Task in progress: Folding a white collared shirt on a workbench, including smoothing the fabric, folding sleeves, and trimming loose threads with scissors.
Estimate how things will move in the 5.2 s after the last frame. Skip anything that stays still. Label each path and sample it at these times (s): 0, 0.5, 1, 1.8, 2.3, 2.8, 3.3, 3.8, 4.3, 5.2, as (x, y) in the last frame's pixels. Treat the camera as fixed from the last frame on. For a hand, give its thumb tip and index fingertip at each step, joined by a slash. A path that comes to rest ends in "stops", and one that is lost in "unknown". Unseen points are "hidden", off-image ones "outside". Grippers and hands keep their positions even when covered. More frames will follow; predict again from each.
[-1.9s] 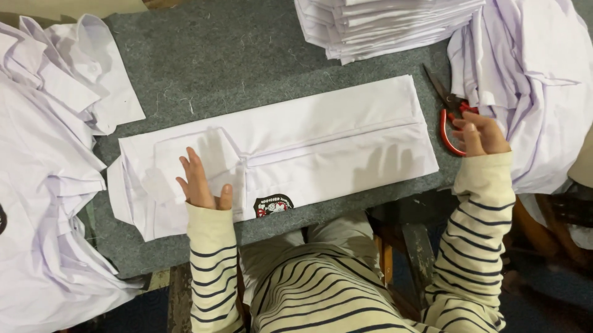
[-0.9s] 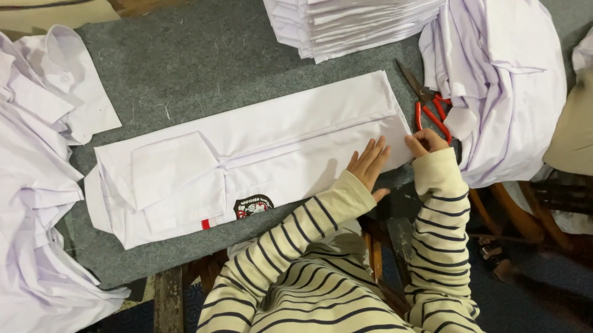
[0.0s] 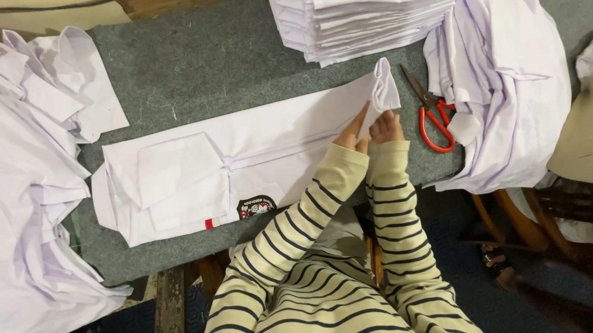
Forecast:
white collared shirt: (252, 161) (264, 156) (304, 145) (307, 146) (300, 154) (297, 147) (234, 167) (237, 164) (237, 166) (246, 161)
left hand: (374, 127)/(371, 101) (403, 116)/(388, 86) (374, 91)/(366, 56) (291, 97)/(278, 87) (300, 156)/(280, 131) (302, 138)/(295, 129) (147, 165)/(163, 153) (172, 163)/(164, 159) (159, 158)/(154, 152) (178, 154)/(166, 150)
right hand: (398, 113)/(386, 102) (401, 107)/(390, 93) (415, 95)/(402, 75) (464, 110)/(477, 67) (434, 100)/(451, 45) (339, 106)/(339, 38) (165, 164)/(160, 119) (285, 217)/(291, 167) (309, 167)/(306, 137) (284, 99)/(288, 93)

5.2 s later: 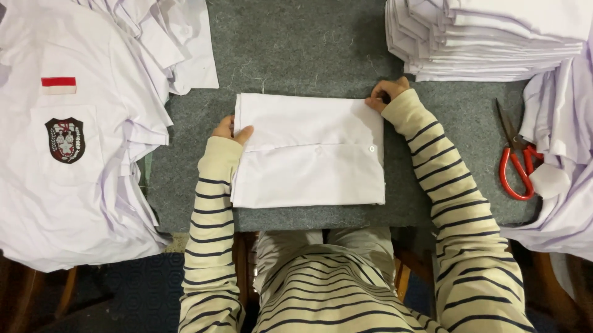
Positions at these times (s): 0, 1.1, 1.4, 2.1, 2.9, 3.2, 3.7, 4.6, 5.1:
left hand: (253, 126)/(241, 119) (280, 129)/(274, 104) (282, 132)/(272, 104) (289, 176)/(280, 149) (242, 184)/(238, 184) (248, 181)/(242, 183) (255, 180)/(244, 173) (246, 158)/(239, 160) (248, 149)/(243, 146)
right hand: (367, 101)/(373, 95) (343, 128)/(362, 102) (347, 124)/(371, 100) (339, 182)/(356, 151) (377, 202)/(381, 179) (361, 210)/(365, 187) (362, 209)/(364, 188) (363, 209)/(362, 187) (371, 172)/(373, 151)

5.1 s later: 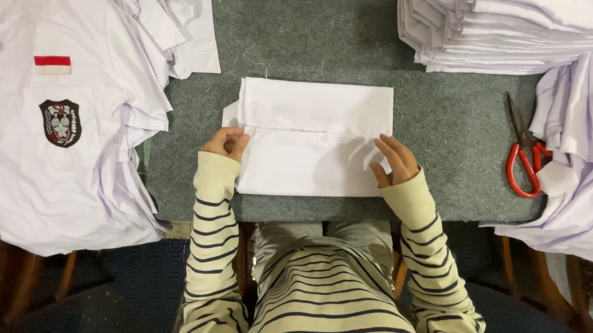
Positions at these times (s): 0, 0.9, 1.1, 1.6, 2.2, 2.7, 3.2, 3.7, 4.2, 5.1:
left hand: (247, 136)/(241, 133) (259, 136)/(259, 122) (298, 161)/(292, 133) (276, 176)/(284, 149) (197, 135)/(168, 110) (265, 159)/(268, 125) (216, 123)/(204, 116) (252, 126)/(244, 123) (240, 118)/(226, 116) (249, 121)/(242, 131)
right hand: (372, 164)/(375, 142) (346, 160)/(356, 130) (346, 161)/(357, 130) (347, 160)/(357, 130) (347, 161)/(357, 130) (346, 159)/(356, 129) (346, 160)/(355, 130) (345, 159)/(355, 129) (345, 160)/(355, 130) (529, 164)/(541, 157)

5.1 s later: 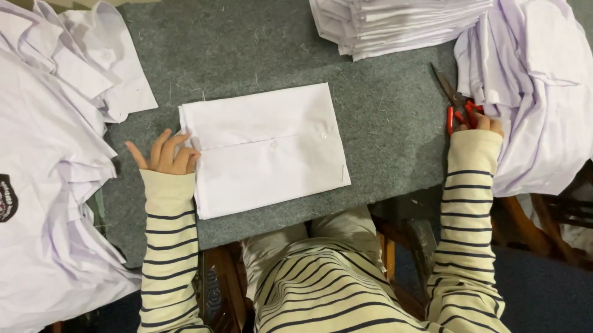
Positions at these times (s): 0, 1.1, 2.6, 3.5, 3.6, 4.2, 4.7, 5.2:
red-handled scissors: (459, 104) (407, 119) (230, 156) (281, 132) (338, 128) (442, 109) (434, 106) (434, 106)
small white fabric scrap: hidden hidden hidden hidden (355, 154) (375, 150) (371, 153) (466, 103)
left hand: (195, 148)/(192, 160) (188, 153)/(193, 160) (199, 144)/(191, 151) (158, 137)/(157, 142) (147, 139)/(153, 144) (123, 137)/(104, 111) (125, 157)/(118, 139) (140, 182)/(105, 171)
right hand: (465, 123)/(473, 115) (406, 134)/(418, 130) (256, 169)/(258, 146) (294, 153)/(310, 134) (351, 142)/(360, 123) (438, 117)/(455, 119) (371, 153)/(378, 135) (468, 108)/(489, 99)

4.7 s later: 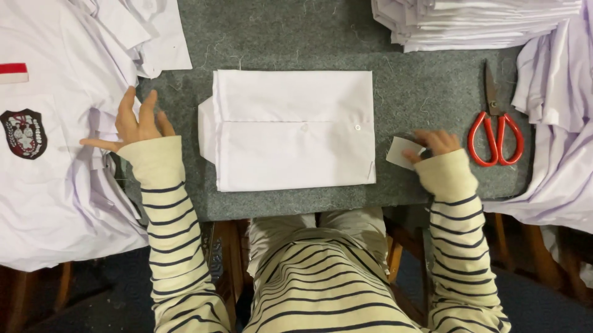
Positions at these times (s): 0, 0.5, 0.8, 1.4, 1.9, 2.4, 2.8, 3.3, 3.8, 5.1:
small white fabric scrap: (404, 153) (521, 116) (513, 122) stops
left hand: (159, 113)/(155, 94) (170, 141)/(138, 124) (247, 153)/(249, 133) (285, 145)/(275, 117) (285, 147)/(274, 118) (284, 146)/(274, 117) (282, 147)/(273, 119) (248, 144)/(250, 121) (315, 166)/(309, 138) (189, 164)/(169, 162)
right hand: (406, 152)/(418, 135) (521, 122)/(547, 116) (384, 146)/(407, 111) (319, 196)/(342, 158) (343, 247)/(315, 212) (322, 257)/(289, 215) (320, 258)/(281, 244) (289, 256)/(265, 212) (317, 166)/(313, 129) (307, 159)/(314, 127)

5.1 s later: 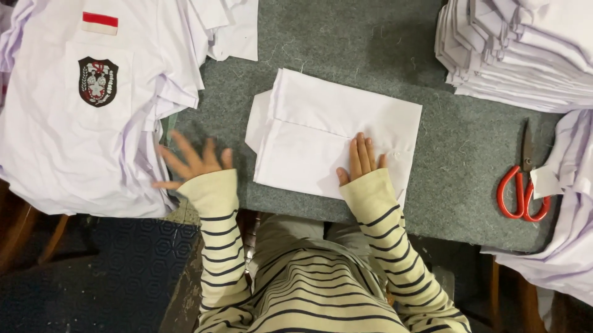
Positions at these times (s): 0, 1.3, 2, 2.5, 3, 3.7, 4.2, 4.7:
left hand: (231, 147)/(211, 142) (284, 154)/(263, 133) (284, 165)/(273, 140) (278, 134)/(268, 120) (273, 123)/(273, 123) (282, 116)/(276, 117) (274, 118)/(270, 116) (293, 107)/(298, 82)
right hand: (339, 170)/(354, 142) (265, 141)/(260, 104) (311, 74)/(291, 64) (295, 111)/(285, 103) (296, 108)/(294, 106) (300, 103)/(296, 99) (300, 105)/(289, 97) (295, 109)/(288, 96)

